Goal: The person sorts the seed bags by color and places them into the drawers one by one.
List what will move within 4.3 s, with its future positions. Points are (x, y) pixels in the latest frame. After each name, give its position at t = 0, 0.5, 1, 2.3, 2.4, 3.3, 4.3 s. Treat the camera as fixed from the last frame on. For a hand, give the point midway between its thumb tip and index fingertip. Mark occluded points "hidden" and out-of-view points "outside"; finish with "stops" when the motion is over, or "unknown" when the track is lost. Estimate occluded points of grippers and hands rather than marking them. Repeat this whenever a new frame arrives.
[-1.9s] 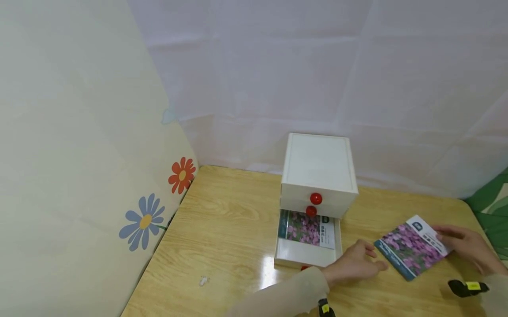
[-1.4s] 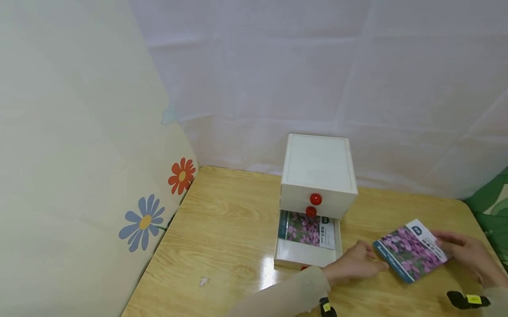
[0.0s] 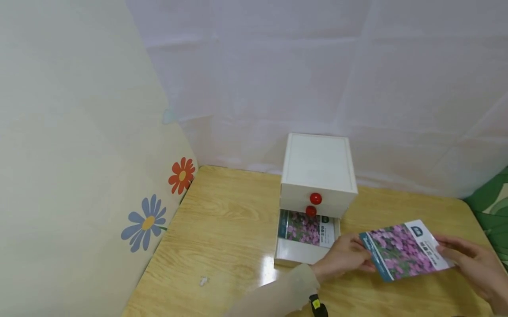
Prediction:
purple flower seed packet: (406, 250) (393, 249) (378, 251) (328, 249) (327, 249) (314, 242) (311, 236)
left hand: (376, 256) (363, 251) unknown
right hand: (440, 243) (432, 247) (416, 254) (364, 257) (363, 257) (349, 251) (345, 250)

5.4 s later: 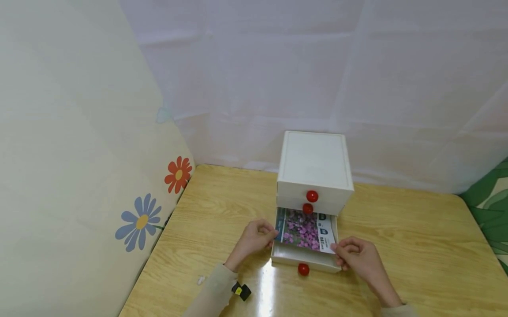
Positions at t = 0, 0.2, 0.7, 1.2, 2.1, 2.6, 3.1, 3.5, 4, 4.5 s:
left hand: (279, 237) (278, 238) (276, 233) (272, 212) (274, 177) (284, 170) stops
right hand: (337, 250) (338, 250) (342, 252) (338, 263) (321, 278) (310, 281) (307, 275) (305, 273) (305, 269) (305, 261)

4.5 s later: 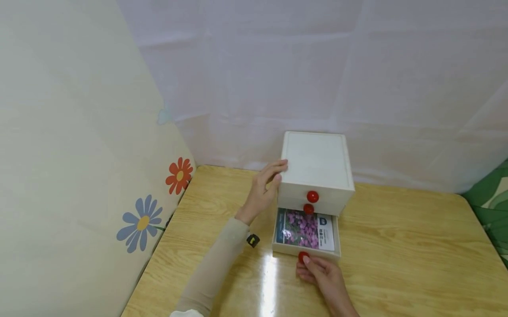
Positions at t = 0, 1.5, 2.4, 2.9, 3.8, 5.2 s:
white drawer with red knob: (306, 236) (307, 228) (307, 223) (307, 220) (307, 218) (306, 216)
right hand: (306, 262) (306, 246) (307, 237) (308, 232) (308, 226) (308, 222)

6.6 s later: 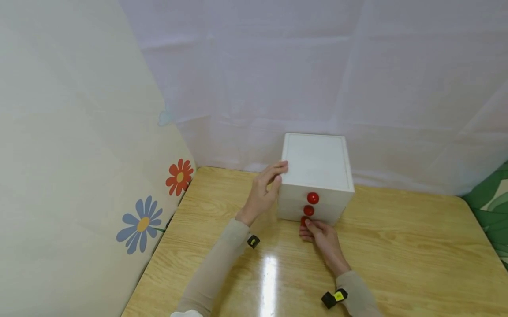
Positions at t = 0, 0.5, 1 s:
left hand: (286, 173) (286, 174) (274, 177)
right hand: (309, 223) (320, 225) (344, 225)

